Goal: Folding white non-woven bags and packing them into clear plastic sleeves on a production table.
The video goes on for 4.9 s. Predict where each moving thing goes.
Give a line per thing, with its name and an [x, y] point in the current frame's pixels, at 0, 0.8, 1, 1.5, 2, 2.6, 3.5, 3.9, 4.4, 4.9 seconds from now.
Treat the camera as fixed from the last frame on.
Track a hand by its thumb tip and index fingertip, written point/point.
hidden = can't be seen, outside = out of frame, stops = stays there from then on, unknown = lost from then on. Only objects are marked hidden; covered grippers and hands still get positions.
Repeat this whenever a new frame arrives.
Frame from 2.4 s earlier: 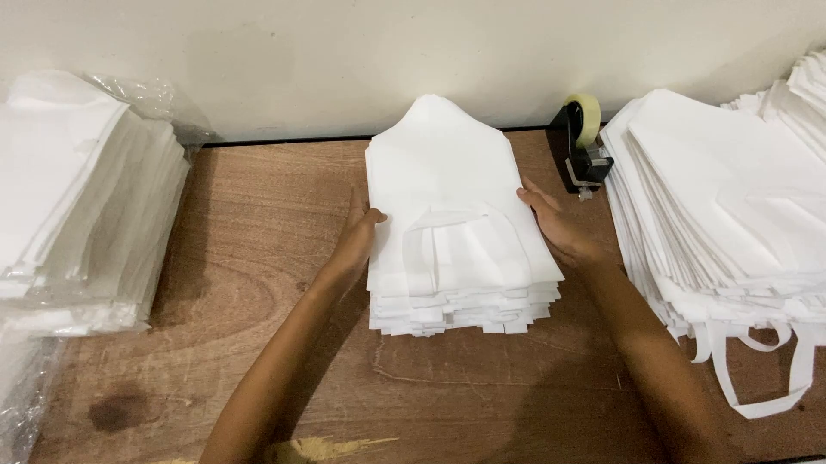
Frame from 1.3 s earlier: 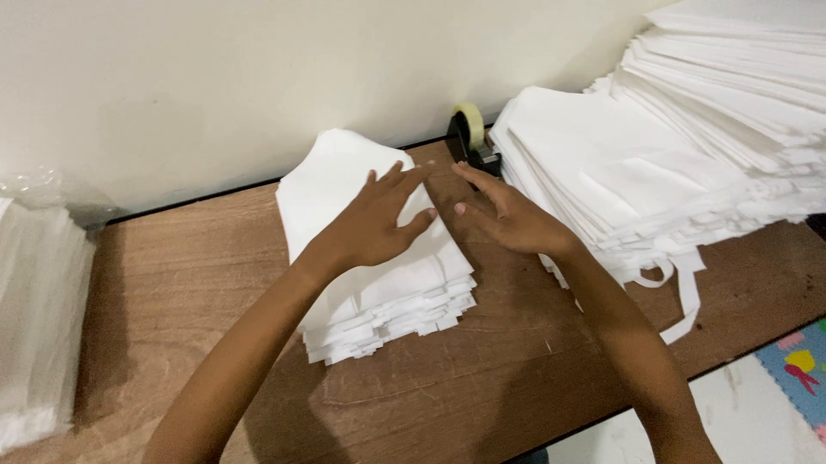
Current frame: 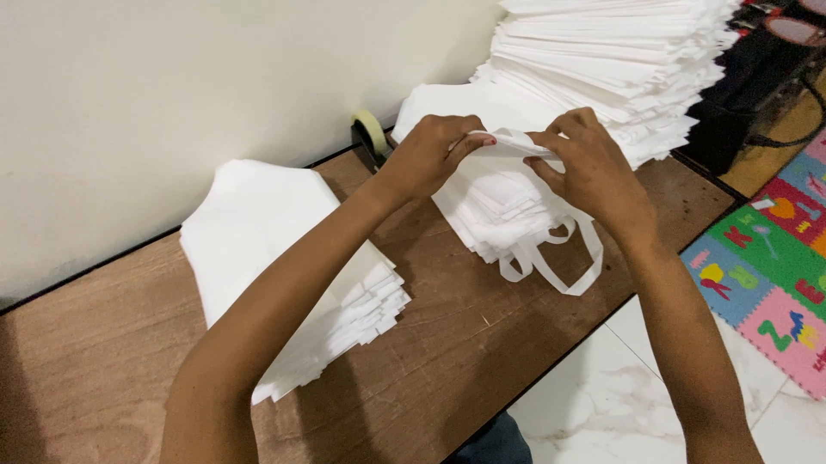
stack of white non-woven bags: [287, 271] [287, 271] [287, 271] [287, 271] [290, 269] [291, 272] [273, 302] [256, 296] [259, 296] [274, 296]
white non-woven bag: [501, 144] [279, 250] [281, 249] [276, 259] [293, 247] [291, 252] [270, 283] [253, 280] [247, 266] [260, 259]
left hand: [490, 135]/[486, 147] [158, 326]/[207, 319] [208, 314]/[194, 282] [228, 358]/[200, 289] [196, 285]/[208, 288] [201, 287]/[227, 295] [215, 258]/[203, 232] [301, 359]/[298, 319] [224, 365]/[224, 330] [57, 272]/[20, 265]
right hand: [534, 161]/[525, 140] [316, 330]/[310, 286] [331, 320]/[318, 270] [334, 323]/[308, 304] [331, 210]/[338, 212] [352, 238]/[352, 233] [316, 193]/[331, 201] [287, 175]/[294, 181] [308, 202]/[333, 201] [336, 209]/[351, 200]

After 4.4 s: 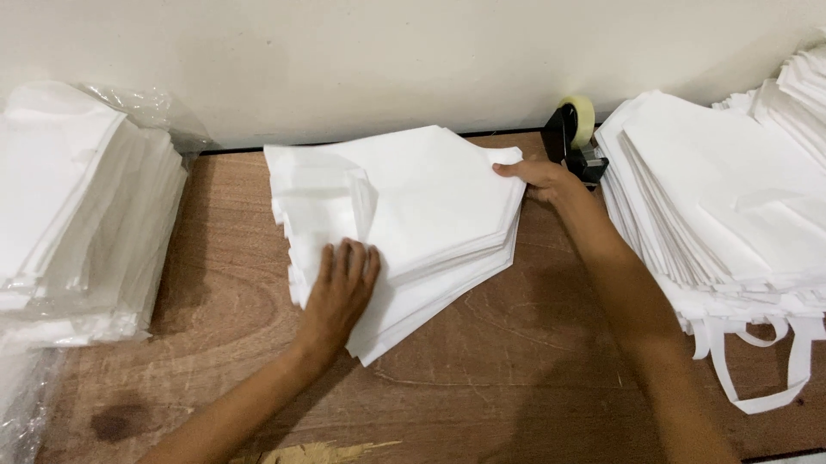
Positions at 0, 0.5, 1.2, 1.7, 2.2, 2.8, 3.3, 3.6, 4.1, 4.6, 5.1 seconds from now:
white non-woven bag: [398, 201] [398, 197] [405, 209] [396, 218] [395, 215] [413, 221] [395, 233] [402, 218] [400, 225] [402, 230] [406, 235]
left hand: [356, 283]/[370, 253] [288, 143]/[261, 124] [359, 160]/[365, 143] [377, 165]/[348, 159] [372, 163]/[354, 149] [430, 156]/[426, 153] [363, 164]/[351, 125] [354, 252]/[298, 264] [340, 233]/[293, 240] [345, 206]/[326, 184] [337, 254]/[324, 223]
right hand: [478, 167]/[495, 175] [493, 183]/[507, 180] [401, 343]/[376, 316] [371, 302]/[373, 301] [355, 282]/[337, 271] [343, 282]/[348, 275] [393, 223]/[383, 198] [439, 166]/[442, 145] [431, 165]/[438, 184] [458, 197]/[462, 215] [473, 211]/[482, 202]

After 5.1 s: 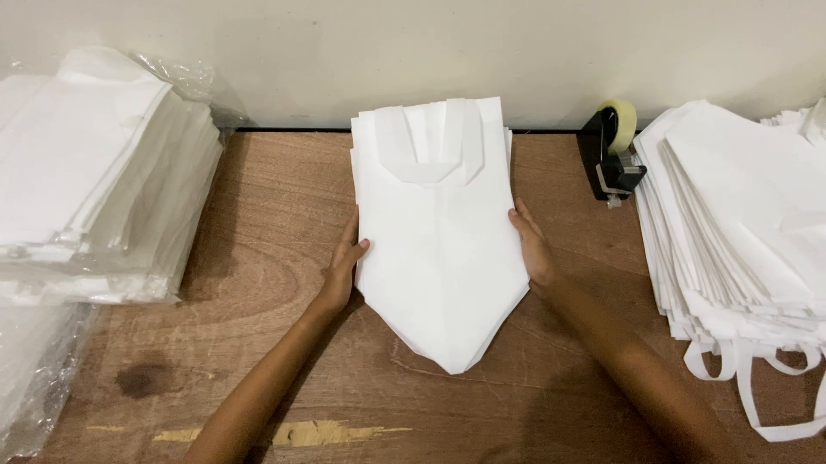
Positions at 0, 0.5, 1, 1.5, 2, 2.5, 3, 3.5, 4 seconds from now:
stack of white non-woven bags: [439, 232] [431, 224] [434, 222] [434, 215] [442, 212] [433, 215] stops
white non-woven bag: [439, 226] [433, 218] [437, 216] [437, 209] [447, 204] [436, 208] stops
left hand: [370, 238]/[358, 207] [348, 270]/[334, 197] [363, 302]/[384, 206] [353, 289]/[378, 201] [367, 283]/[384, 199] [353, 295]/[375, 210] [362, 296]/[378, 207] [381, 313]/[394, 200] [423, 305]/[432, 288]
right hand: [509, 207]/[517, 200] [499, 275]/[537, 188] [502, 287]/[491, 209] [488, 299]/[496, 207] [496, 294]/[506, 198] [489, 300]/[496, 204] [490, 294]/[499, 197] [498, 322]/[480, 216] [474, 286]/[468, 290]

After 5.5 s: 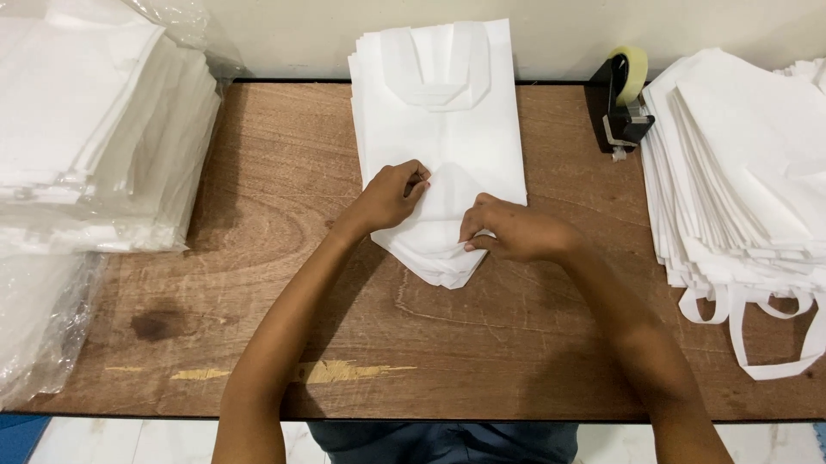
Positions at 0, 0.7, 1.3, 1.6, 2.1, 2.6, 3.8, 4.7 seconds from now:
left hand: [422, 183]/[427, 182] [421, 201]/[430, 203] [438, 208]/[425, 207] [436, 202]/[423, 202] [438, 202]/[426, 202] [431, 185]/[419, 196] stops
right hand: [465, 250]/[466, 255] [462, 223]/[461, 217] [468, 181]/[462, 171] [481, 258]/[464, 230] [473, 241]/[469, 238] [473, 191]/[477, 195] [482, 189]/[468, 198] [492, 192]/[485, 197]

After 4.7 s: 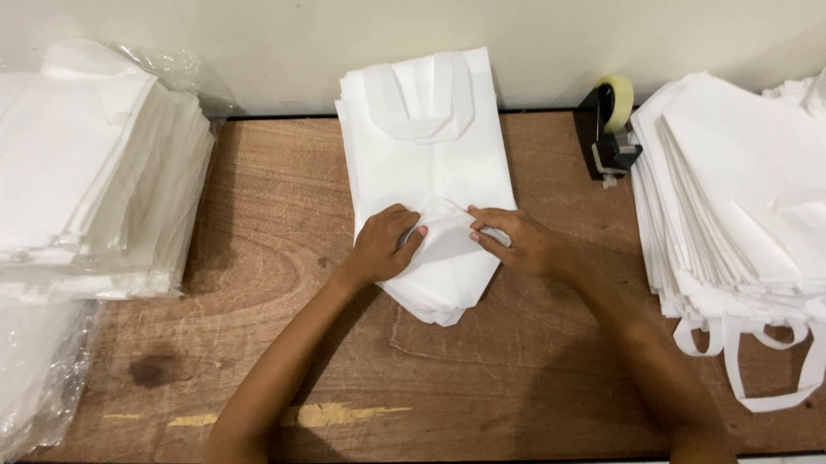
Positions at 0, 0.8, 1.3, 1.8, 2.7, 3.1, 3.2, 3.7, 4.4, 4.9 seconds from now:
left hand: [423, 226]/[410, 243] [425, 221]/[412, 241] [426, 218]/[412, 233] stops
right hand: [480, 236]/[473, 240] [457, 228]/[462, 226] [471, 290]/[467, 246] [473, 241]/[478, 244] [455, 253]/[469, 238] [469, 280]/[462, 269] [464, 273]/[462, 273] [467, 243]/[469, 249] [463, 231]/[465, 238] [470, 291]/[455, 267]

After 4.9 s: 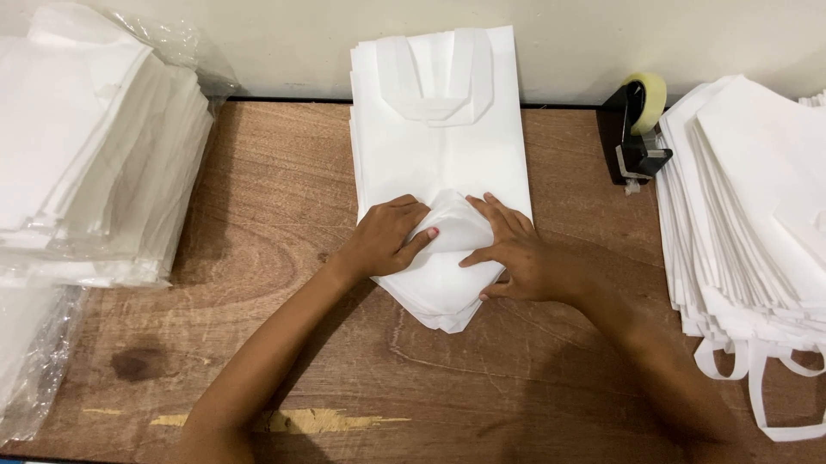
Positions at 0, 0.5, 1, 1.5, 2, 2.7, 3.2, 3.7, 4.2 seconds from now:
left hand: [437, 228]/[426, 232] [436, 229]/[426, 232] [435, 228]/[426, 231] [436, 229]/[427, 229] [436, 228]/[426, 230] [436, 230]/[424, 234] [425, 229]/[430, 186] [438, 229]/[417, 237] [437, 227]/[414, 238]
right hand: [480, 298]/[466, 271] [475, 275]/[474, 276] [477, 279]/[480, 276] [478, 264]/[479, 267] [478, 272]/[479, 272] [482, 255]/[483, 254] [486, 244]/[492, 246] [489, 253]/[503, 244] [483, 281]/[472, 270]

